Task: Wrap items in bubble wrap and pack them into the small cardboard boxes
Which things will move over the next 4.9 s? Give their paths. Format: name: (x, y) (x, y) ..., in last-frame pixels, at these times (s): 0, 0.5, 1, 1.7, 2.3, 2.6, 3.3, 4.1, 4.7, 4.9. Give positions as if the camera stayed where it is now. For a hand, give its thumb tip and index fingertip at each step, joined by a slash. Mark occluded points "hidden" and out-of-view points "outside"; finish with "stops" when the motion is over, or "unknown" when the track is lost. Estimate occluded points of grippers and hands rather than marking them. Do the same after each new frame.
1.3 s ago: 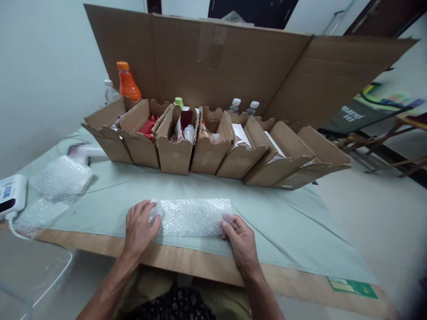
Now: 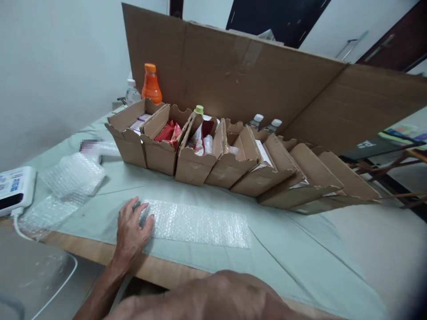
long bubble wrap strip: (197, 224) (195, 223) (195, 221) (189, 220) (189, 222) (198, 238) (216, 270) (214, 245) (210, 231) (210, 229)
left hand: (149, 213)/(149, 205) (150, 212)/(149, 203) (149, 212)/(149, 204) (171, 228)/(174, 220) (145, 218)/(141, 214) (149, 212)/(150, 210) (196, 223)/(213, 206) (198, 279)/(203, 283) (196, 251)/(196, 239) (193, 250)/(194, 230)

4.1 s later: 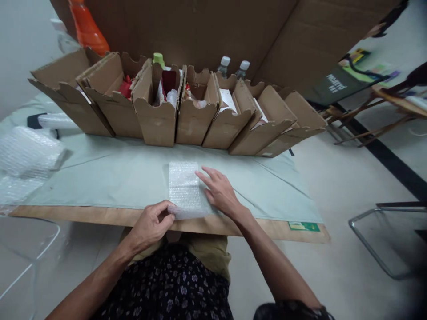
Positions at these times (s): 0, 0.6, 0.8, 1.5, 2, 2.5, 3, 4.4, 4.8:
long bubble wrap strip: (186, 189) (184, 180) (183, 178) (180, 179) (183, 182) (179, 195) (178, 203) (199, 150) (196, 142)
left hand: (172, 214)/(176, 216) (171, 196)/(173, 189) (170, 197)/(170, 182) (167, 197)/(169, 189) (170, 193)/(172, 186) (176, 205)/(175, 194) (174, 202)/(172, 195) (215, 154)/(219, 156) (202, 140)/(199, 136)
right hand: (208, 187)/(196, 176) (203, 180)/(199, 170) (189, 225)/(185, 207) (192, 207)/(186, 200) (191, 203)/(187, 192) (186, 202)/(180, 197) (188, 195)/(186, 196) (188, 238)/(175, 189) (220, 170)/(224, 154)

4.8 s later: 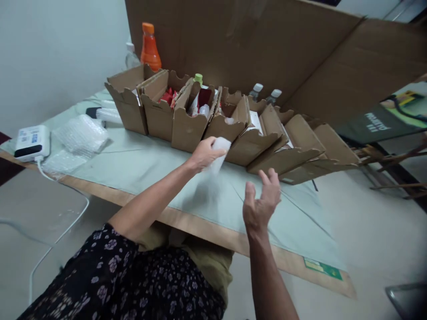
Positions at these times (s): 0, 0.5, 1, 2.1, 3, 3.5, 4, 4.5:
long bubble wrap strip: (220, 153) (193, 172) (177, 80) hidden hidden hidden (193, 168) (197, 143)
small cardboard box with red snack packets: (163, 107) (163, 107) (163, 107) (163, 107) (163, 107) (150, 114) (166, 164) (164, 138)
left hand: (226, 152)/(223, 148) (195, 163)/(193, 156) (149, 139)/(155, 140) (165, 151)/(168, 153) (152, 120)/(144, 112) (122, 136)/(118, 133) (109, 159)/(124, 158) (132, 151)/(130, 137)
right hand: (239, 182)/(245, 168) (199, 180)/(198, 176) (183, 85)/(189, 92) unknown

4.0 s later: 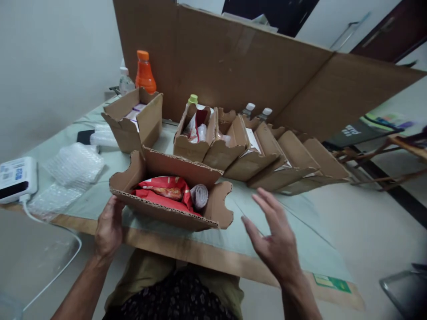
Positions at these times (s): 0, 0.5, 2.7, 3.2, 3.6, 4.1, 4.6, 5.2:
long bubble wrap strip: (199, 196) (203, 173) (160, 164) hidden hidden hidden hidden hidden
small cardboard box with red snack packets: (170, 193) (167, 172) (154, 150) (159, 136) (164, 130) (163, 127) stops
small cardboard box with white and purple packs: (135, 120) (135, 120) (135, 120) (135, 120) (135, 120) (130, 118) (106, 152) (174, 191)
left hand: (110, 198)/(124, 191) (138, 191)/(133, 174) (125, 158)/(132, 158) (162, 166)/(149, 155) (168, 162)/(158, 149) (135, 191)/(132, 183) (80, 204)/(71, 195) (147, 212)/(140, 201)
right hand: (242, 214)/(249, 192) (199, 203)/(206, 184) (166, 186)/(169, 170) (168, 196)/(164, 189) (168, 196)/(163, 192) (133, 141)/(131, 120) (121, 173)/(120, 176) (210, 219)/(210, 200)

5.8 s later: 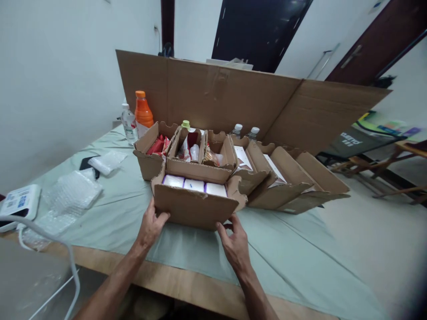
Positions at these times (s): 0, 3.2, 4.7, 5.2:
long bubble wrap strip: (48, 228) (48, 228) (233, 261) (206, 252)
folded bubble wrap pad: (75, 193) (68, 189) (85, 200) (85, 200)
right hand: (219, 221)/(221, 213) (88, 179)/(81, 180) (267, 263)/(267, 256) (263, 260)/(268, 257)

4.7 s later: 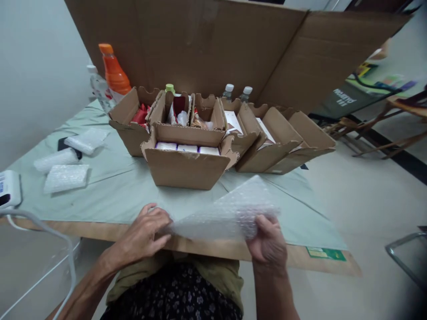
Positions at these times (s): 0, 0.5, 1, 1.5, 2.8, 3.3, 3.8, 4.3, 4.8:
long bubble wrap strip: (223, 216) (200, 212) (198, 210) (197, 213) (188, 213) (190, 214) (187, 214) (190, 211) (193, 217)
left hand: (165, 232)/(169, 231) (153, 201)/(152, 195) (165, 217)/(169, 212) (163, 218)/(167, 210) (164, 207)/(166, 194) (172, 210)/(177, 205) (162, 205)/(158, 201) (166, 206)/(160, 207) (171, 210)/(170, 210)
right hand: (252, 212)/(253, 207) (249, 212)/(255, 209) (177, 223)/(173, 210) (244, 206)/(247, 205) (205, 213)/(201, 209) (200, 203)/(197, 201) (213, 210)/(218, 213) (215, 210)/(220, 214) (217, 210)/(224, 211)

